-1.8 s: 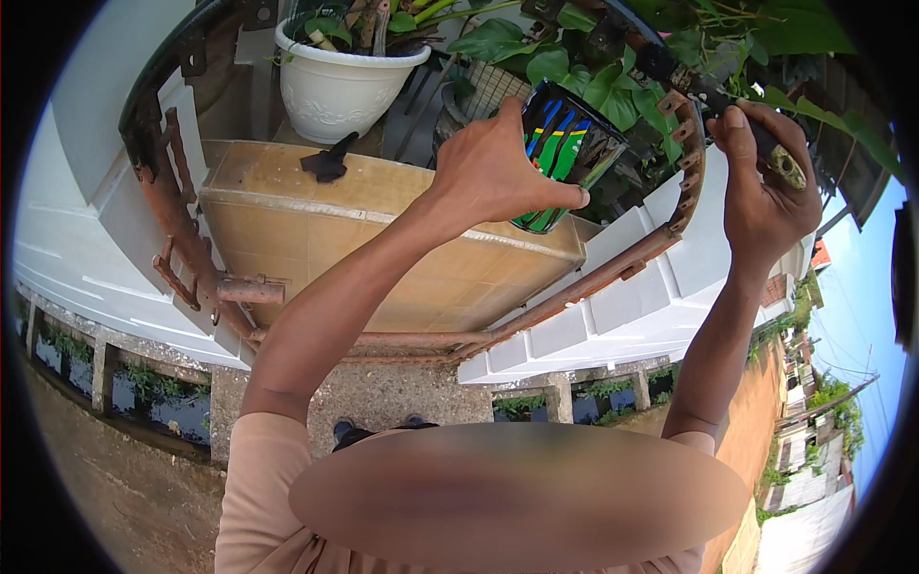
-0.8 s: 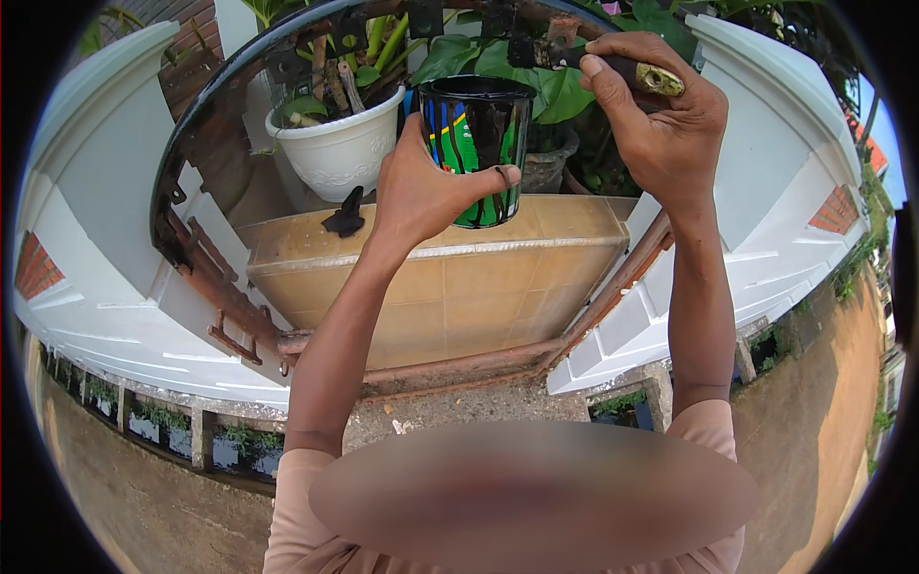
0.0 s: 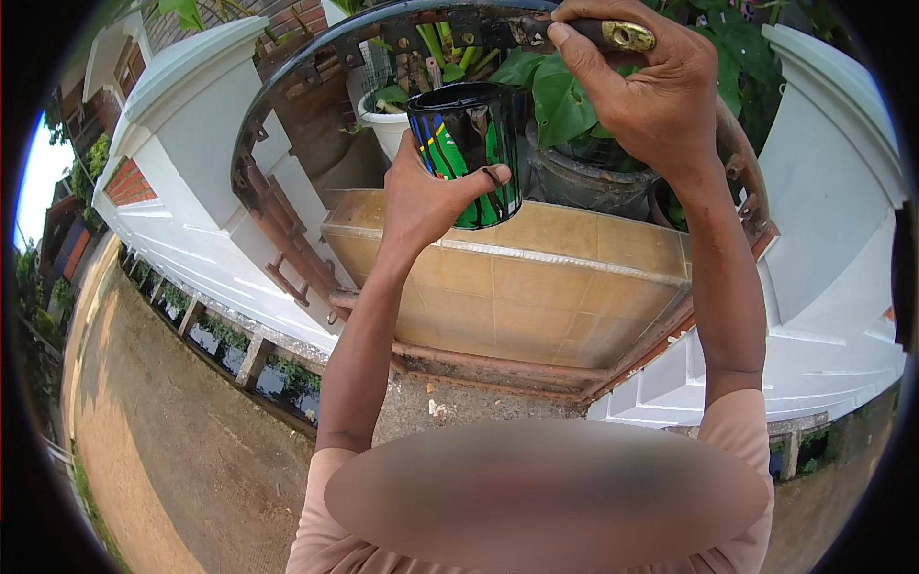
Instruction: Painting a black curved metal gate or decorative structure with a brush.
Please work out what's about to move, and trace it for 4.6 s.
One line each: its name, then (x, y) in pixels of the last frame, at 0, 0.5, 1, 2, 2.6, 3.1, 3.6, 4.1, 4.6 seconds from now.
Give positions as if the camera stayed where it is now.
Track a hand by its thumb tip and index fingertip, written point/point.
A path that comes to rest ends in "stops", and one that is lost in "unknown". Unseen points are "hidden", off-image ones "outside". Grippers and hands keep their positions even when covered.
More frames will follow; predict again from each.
open black paint can with green label: (465, 154) (456, 152) (435, 170) (369, 242) (381, 251) (446, 259) (554, 279) (602, 319) (632, 257)
black paintbrush with yellow-tipped handle: (563, 33) outside outside (251, 56) outside (741, 75) (767, 115) (622, 314) (729, 218)
left hand: (504, 171)/(453, 130) (492, 168)/(436, 130) (467, 195)/(408, 157) (375, 291)/(358, 220) (385, 302)/(380, 229) (454, 312)/(447, 234) (568, 337)/(545, 255) (599, 372)/(584, 275) (644, 310)/(615, 225)
right hand: (565, 36)/(565, 21) outside outside (249, 46)/(249, 50) outside (768, 81)/(766, 74) (802, 134)/(797, 122) (632, 323)/(625, 307) (748, 211)/(740, 200)

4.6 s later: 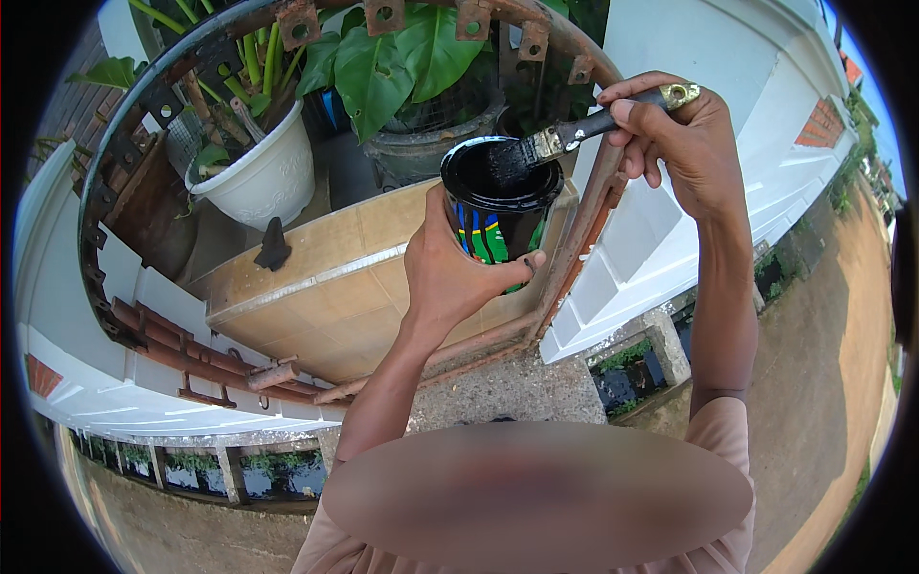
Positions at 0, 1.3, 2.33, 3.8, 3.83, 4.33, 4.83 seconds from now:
open black paint can with green label: (500, 211) (498, 144) (449, 197) (417, 248) (423, 248) (468, 239) (485, 242)
black paintbrush with yellow-tipped handle: (592, 126) outside outside (642, 55) (652, 60) (687, 23) (628, 22)
left hand: (538, 259)/(466, 186) (535, 178)/(465, 125) (491, 230)/(428, 177) (447, 290)/(390, 227) (451, 292)/(394, 228) (505, 275)/(435, 213) (518, 280)/(443, 225)
right hand: (612, 110)/(598, 101) outside outside (674, 91)/(675, 51) (686, 104)/(684, 66) (729, 43)/(715, 23) (668, 26)/(656, 7)

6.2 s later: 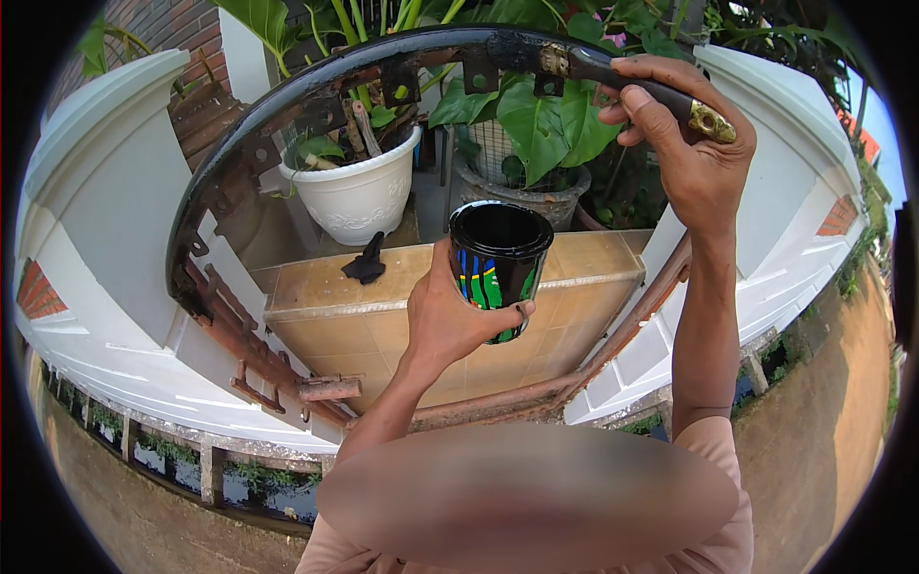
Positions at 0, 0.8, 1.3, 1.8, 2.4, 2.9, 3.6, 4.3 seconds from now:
open black paint can with green label: (498, 268) (553, 205) (562, 194) (559, 190) (558, 181) (559, 182) (566, 186) (582, 193)
black paintbrush with yellow-tipped handle: (617, 75) (678, 118) (676, 120) (688, 133) (671, 141) (677, 130) (687, 128) (692, 136)
left hand: (525, 307)/(468, 244) (578, 238)/(529, 180) (593, 224)/(539, 170) (592, 216)/(536, 167) (583, 206)/(540, 147) (592, 207)/(536, 154) (595, 213)/(536, 160) (599, 231)/(542, 173)
right hand: (647, 86)/(639, 55) (707, 131)/(699, 108) (695, 139)/(690, 111) (703, 152)/(699, 128) (690, 152)/(680, 131) (695, 152)/(691, 128) (705, 149)/(701, 124) (707, 154)/(703, 131)

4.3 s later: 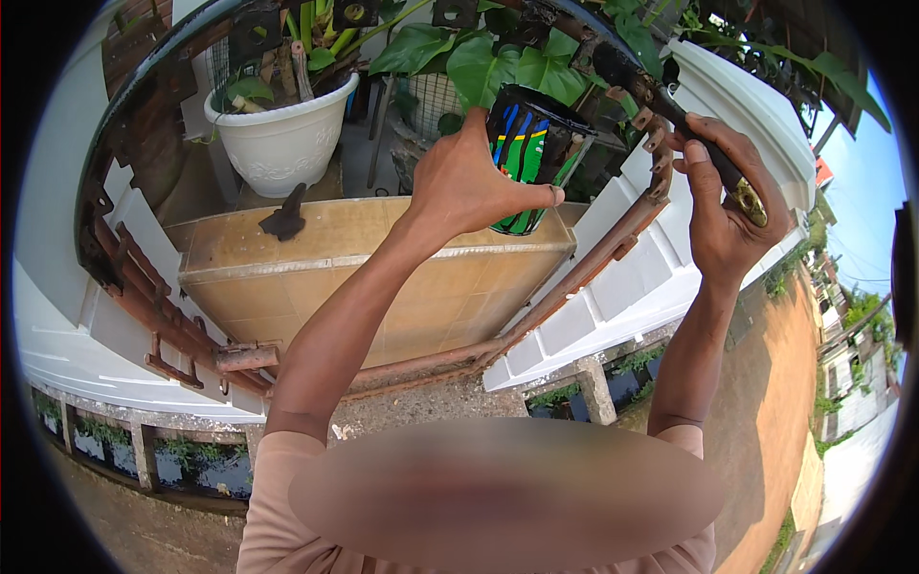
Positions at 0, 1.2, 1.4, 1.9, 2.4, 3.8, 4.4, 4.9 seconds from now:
open black paint can with green label: (533, 158) (530, 159) (522, 155) (524, 147) (521, 143) (534, 149) (530, 160) (520, 156)
black paintbrush with yellow-tipped handle: (678, 119) (670, 87) (692, 99) (698, 138) (678, 87) (685, 131) (683, 142) (671, 140)
left hand: (548, 200)/(491, 131) (550, 196)/(496, 123) (548, 188)/(492, 122) (556, 176)/(494, 114) (559, 174)/(490, 108) (564, 181)/(510, 121) (558, 193)/(509, 131) (553, 189)/(499, 127)
right hand: (690, 141)/(691, 117) (674, 88)/(665, 72) (700, 113)/(691, 93) (696, 143)/(700, 123) (687, 101)/(679, 85) (687, 144)/(689, 123) (686, 155)/(685, 133) (672, 156)/(670, 137)

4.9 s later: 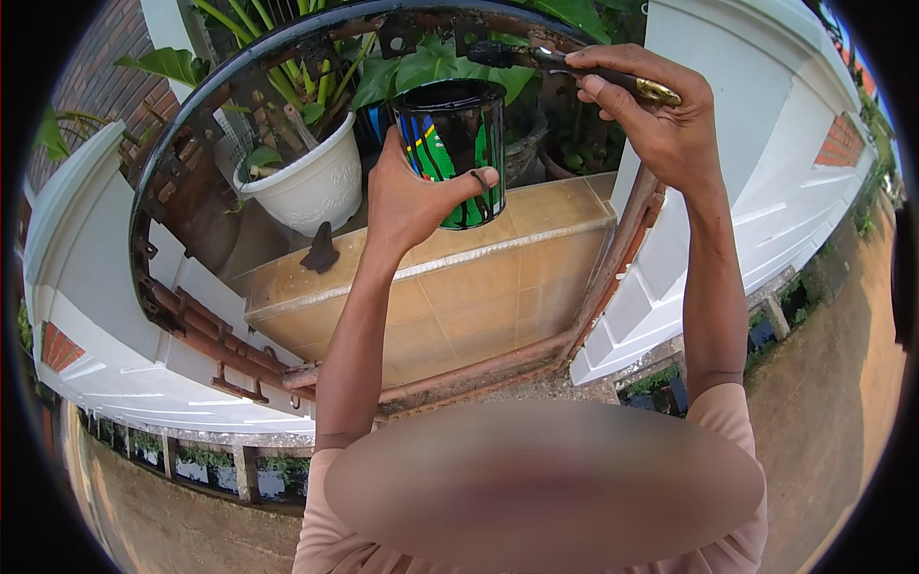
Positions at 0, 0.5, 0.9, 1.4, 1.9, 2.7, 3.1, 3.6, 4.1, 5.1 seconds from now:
open black paint can with green label: (452, 152) (444, 151) (438, 154) (427, 163) (462, 163) (437, 168) (424, 176) (391, 188) (385, 195) (399, 236)
black paintbrush with yellow-tipped handle: (573, 66) (570, 64) (622, 51) (589, 84) (492, 30) (475, 9) (473, 34) (347, 68) (296, 89) (633, 72)
left hand: (490, 175)/(432, 130) (480, 173)/(429, 127) (473, 177)/(422, 127) (460, 185)/(409, 139) (480, 198)/(423, 140) (453, 209)/(411, 144) (441, 216)/(398, 157) (416, 224)/(371, 167) (405, 234)/(358, 180) (436, 274)/(392, 203)
right hand: (586, 84)/(569, 62) (591, 81)/(571, 57) (616, 62)/(596, 33) (610, 105)/(594, 79) (484, 39)/(479, 12) (478, 23)/outside (474, 43)/(469, 14) (348, 90)/(337, 54) (298, 103)/(288, 79) (636, 79)/(637, 57)

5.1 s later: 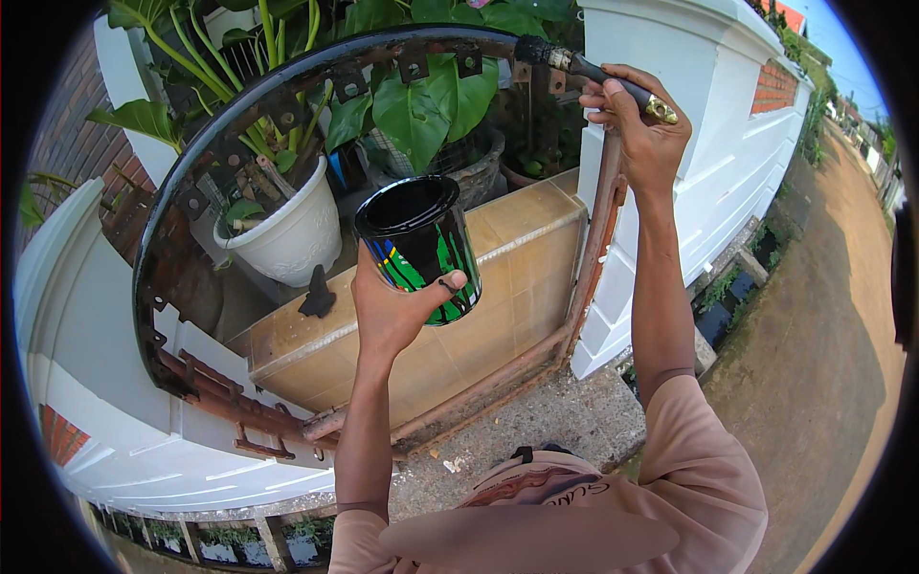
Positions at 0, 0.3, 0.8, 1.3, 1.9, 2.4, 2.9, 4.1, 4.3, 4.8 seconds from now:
open black paint can with green label: (421, 250) (464, 266) (567, 287) (571, 274) (526, 169) (515, 161) (508, 171) (502, 176) (503, 181) (517, 182)
black paintbrush with yellow-tipped handle: (597, 75) (603, 71) (615, 258) (604, 252) (602, 65) (590, 44) (609, 44) (628, 68) (630, 88) (610, 53)
left hand: (465, 275)/(405, 222) (515, 295)/(444, 246) (592, 329)/(531, 261) (598, 310)/(532, 259) (566, 181)/(494, 159) (552, 172)/(484, 148) (540, 189)/(482, 156) (537, 194)/(486, 159) (536, 199)/(487, 162) (549, 202)/(499, 165)
right hand: (602, 80)/(598, 62) (612, 70)/(600, 57) (634, 256)/(613, 253) (621, 247)/(605, 243) (625, 61)/(612, 55) (608, 36)/(595, 29) (624, 50)/(615, 37) (644, 75)/(636, 65) (647, 85)/(641, 78) (616, 16)/(610, 25)

